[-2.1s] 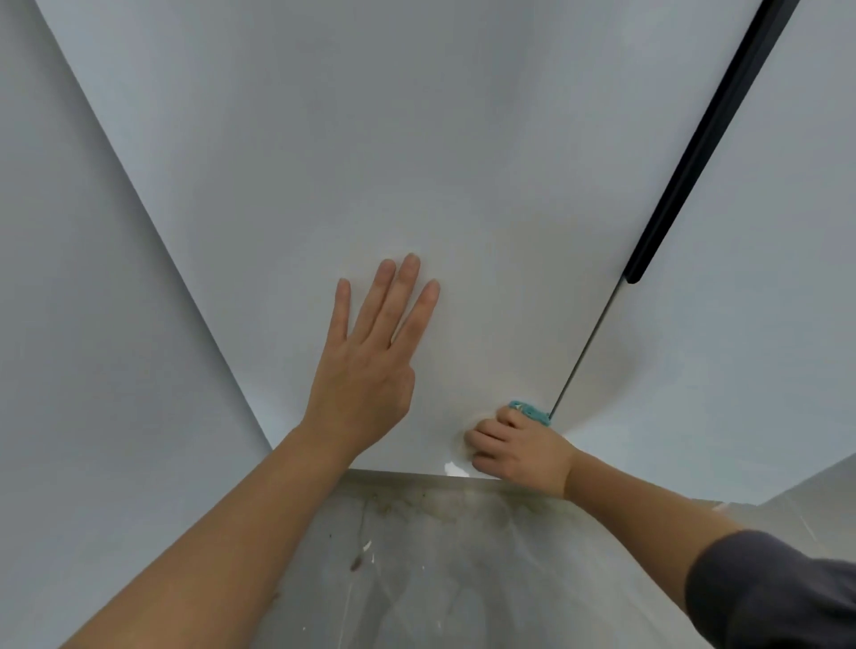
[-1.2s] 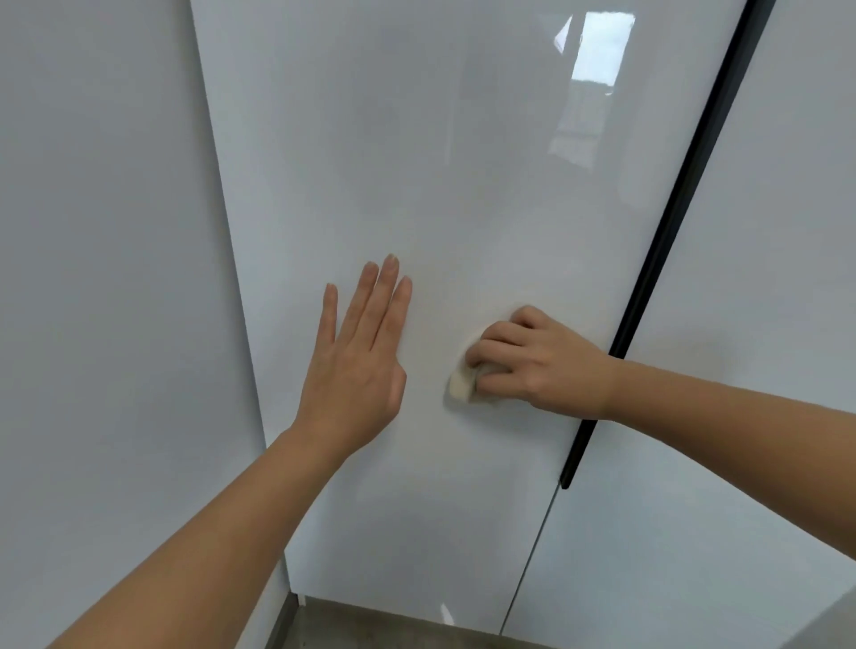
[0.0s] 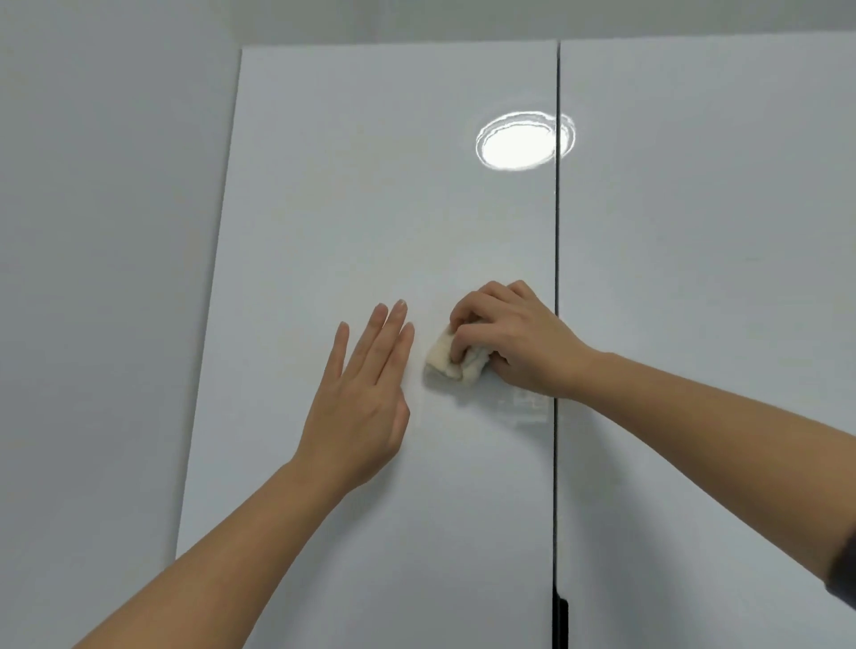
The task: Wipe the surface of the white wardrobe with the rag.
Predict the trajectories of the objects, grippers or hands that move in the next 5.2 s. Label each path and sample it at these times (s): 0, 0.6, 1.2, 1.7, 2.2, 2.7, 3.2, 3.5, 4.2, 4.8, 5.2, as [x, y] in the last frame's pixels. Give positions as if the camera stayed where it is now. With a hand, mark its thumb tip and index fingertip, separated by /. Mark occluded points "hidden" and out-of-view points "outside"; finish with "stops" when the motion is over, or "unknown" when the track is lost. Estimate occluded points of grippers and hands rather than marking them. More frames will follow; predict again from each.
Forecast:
cream and teal rag: [455, 356] [480, 143] [552, 51] [631, 40] [795, 28] outside [705, 53] [556, 107] [713, 114] outside [759, 175]
left hand: [389, 385]/[399, 325] [427, 207]/[415, 147] [549, 109]/[534, 54] [545, 123]/[527, 78] [544, 126]/[526, 83] [543, 126]/[527, 83] [534, 127]/[536, 79] [499, 138]/[504, 77] [528, 157]/[526, 107] [539, 233]/[524, 187] [532, 236]/[523, 189]
right hand: [495, 344]/[459, 353] [516, 149]/[484, 136] [585, 57]/[553, 24] [673, 48]/[633, 27] [833, 35]/outside outside [720, 82]/[729, 33] [579, 126]/[575, 95] [736, 122]/[741, 104] outside [764, 194]/[789, 170]

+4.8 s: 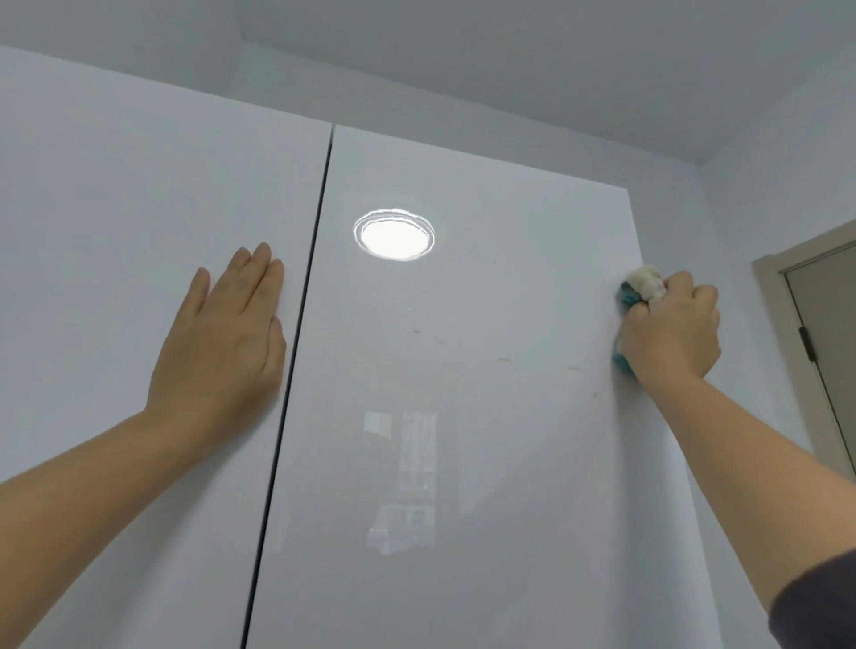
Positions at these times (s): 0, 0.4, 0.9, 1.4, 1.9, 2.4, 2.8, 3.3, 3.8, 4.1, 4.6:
cream and teal rag: [639, 288] [504, 285] [291, 325] [486, 337] [654, 372] [506, 403] [277, 485] [454, 515] [678, 503] [642, 578] outside
left hand: [266, 318]/[267, 264] [262, 321]/[266, 265] [244, 317]/[269, 266] [257, 345]/[258, 290] [250, 391]/[245, 331] [243, 387]/[246, 330] [215, 389]/[244, 321] [212, 504]/[233, 420] [195, 625]/[200, 526] [191, 624]/[206, 529] [134, 620]/[209, 536]
right hand: [656, 308]/[667, 298] [508, 303]/[528, 284] [318, 357]/[312, 325] [507, 356]/[508, 340] [672, 396]/[675, 386] [516, 433]/[524, 411] [324, 514]/[305, 479] [478, 533]/[470, 503] [697, 536]/[698, 510] [658, 626]/[661, 596] outside/[299, 647]

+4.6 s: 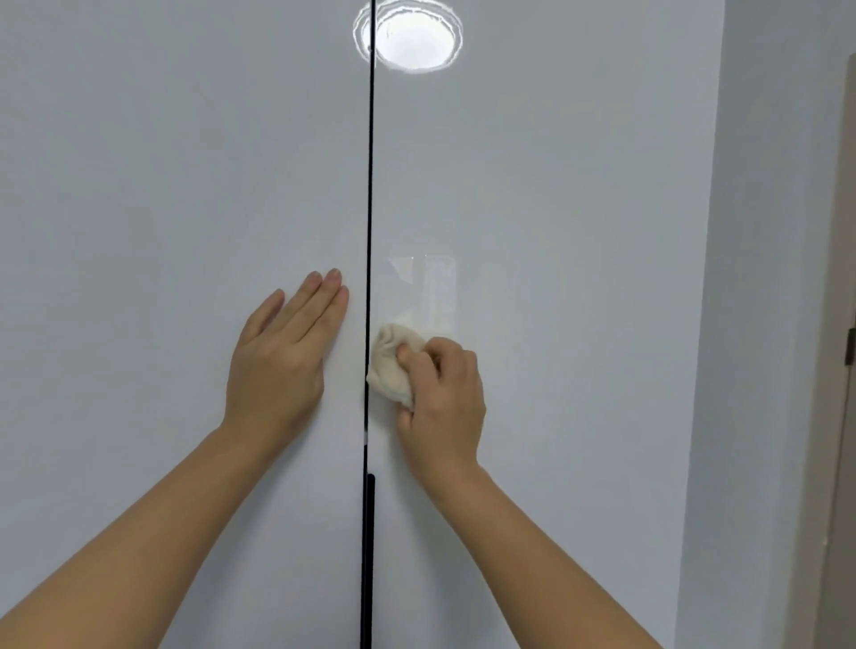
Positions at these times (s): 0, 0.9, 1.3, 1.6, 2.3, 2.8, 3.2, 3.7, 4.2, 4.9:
cream and teal rag: [392, 364] [608, 381] [676, 397] [609, 420] [401, 494] [613, 484] [663, 492] [431, 492] [399, 569] [668, 529]
left hand: [296, 330]/[333, 283] [350, 399]/[348, 346] [329, 403]/[348, 349] [327, 404]/[347, 349] [320, 435]/[334, 373] [342, 455]/[336, 399] [344, 457]/[341, 399] [342, 458]/[342, 403] [341, 498]/[335, 440] [349, 623]/[345, 562]
right hand: [419, 385]/[407, 348] [620, 399]/[624, 361] [676, 425]/[693, 391] [604, 455]/[619, 421] [422, 482]/[409, 471] [631, 516]/[627, 464] [659, 530]/[671, 495] [449, 516]/[448, 472] [429, 539]/[405, 542] [666, 559]/[680, 526]

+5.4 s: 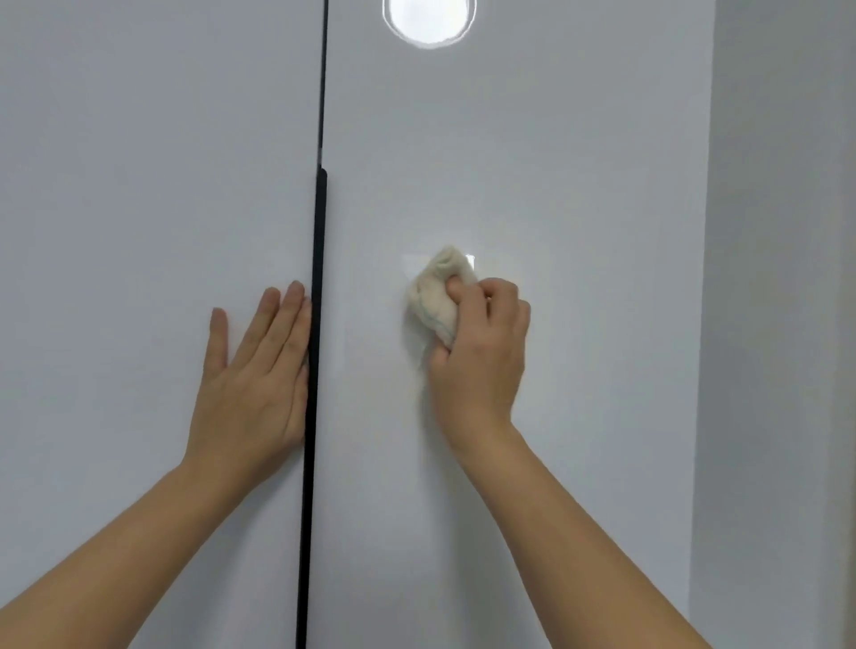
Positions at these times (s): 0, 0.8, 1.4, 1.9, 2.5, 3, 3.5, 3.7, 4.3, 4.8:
cream and teal rag: [439, 294] [570, 345] [536, 388] [333, 456] [641, 459] [387, 308] [333, 213] [337, 220] [334, 331] [337, 487]
left hand: [294, 358]/[295, 297] [292, 388]/[290, 322] [293, 389]/[300, 327] [292, 389]/[301, 329] [304, 450]/[299, 382] [292, 447]/[304, 389] [288, 445]/[299, 391] [287, 444]/[298, 389] [289, 445]/[299, 391] [264, 448]/[282, 395]
right hand: [456, 337]/[452, 289] [593, 370]/[586, 351] [548, 424]/[554, 390] [380, 472]/[353, 455] [652, 491]/[650, 474] [428, 341]/[396, 291] [388, 235]/[333, 199] [387, 243]/[342, 223] [369, 349]/[328, 327] [375, 487]/[325, 479]

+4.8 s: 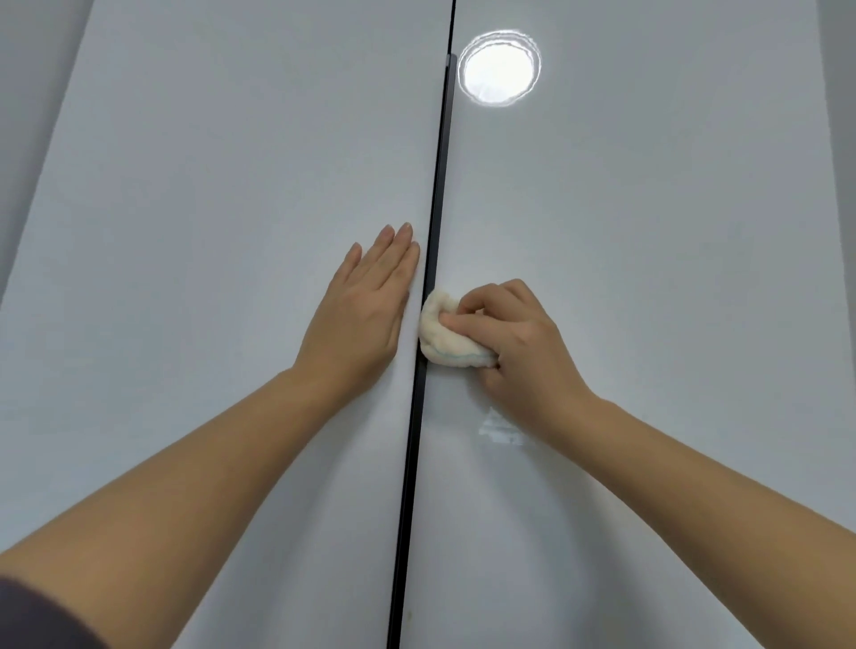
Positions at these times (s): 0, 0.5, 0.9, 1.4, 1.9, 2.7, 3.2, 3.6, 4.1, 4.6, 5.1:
cream and teal rag: [451, 333] [434, 484] [421, 602] outside outside outside [517, 268] [516, 393] [537, 444] [584, 340] [597, 596]
left hand: [386, 289]/[406, 240] [403, 358]/[412, 310] [422, 399]/[408, 333] [411, 404]/[405, 340] [410, 408]/[404, 341] [415, 411]/[406, 344] [415, 414]/[405, 347] [412, 411]/[402, 347] [421, 414]/[407, 348] [408, 442]/[443, 360] [459, 434]/[475, 366]
right hand: [486, 342]/[443, 317] [465, 478]/[430, 458] [456, 595]/[419, 567] outside outside outside [548, 267]/[514, 249] [544, 395]/[523, 372] [564, 450]/[545, 429] [615, 354]/[611, 332] [606, 572]/[604, 559]

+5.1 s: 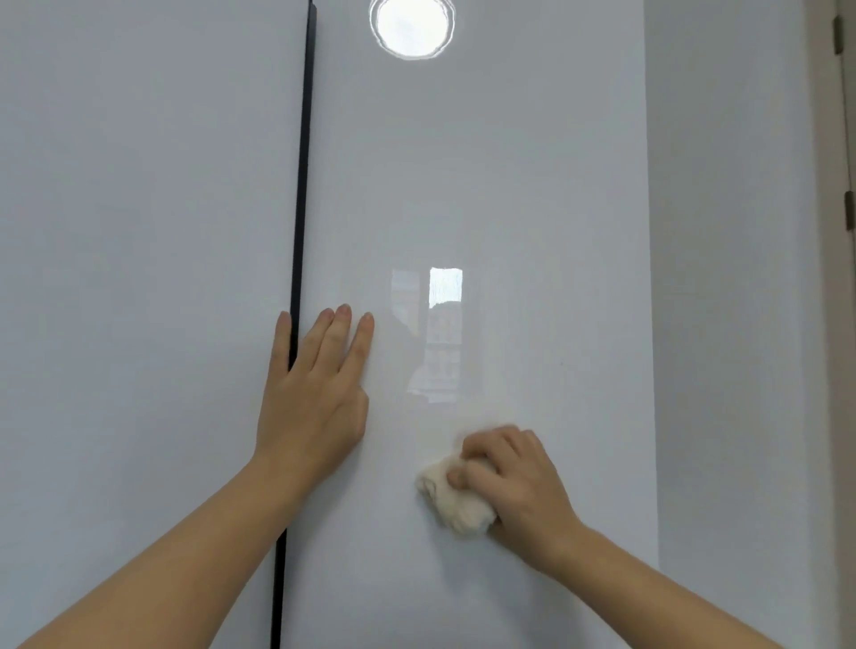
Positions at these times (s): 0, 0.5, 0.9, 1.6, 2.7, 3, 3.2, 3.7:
cream and teal rag: [455, 495] [494, 218] [530, 438] [559, 196] [594, 231] [590, 123] [589, 175] [590, 450]
left hand: [336, 377]/[350, 315] [321, 391]/[372, 312] [413, 327]/[444, 265] [436, 324]/[454, 268] [433, 328]/[452, 270] [435, 329]/[453, 269] [432, 327]/[452, 269] [449, 385]/[465, 331]
right hand: [466, 477]/[459, 465] [522, 233]/[509, 216] [537, 434]/[530, 421] [576, 201]/[571, 195] [613, 240]/[605, 231] [613, 131]/[603, 115] [613, 191]/[605, 174] [591, 454]/[598, 441]

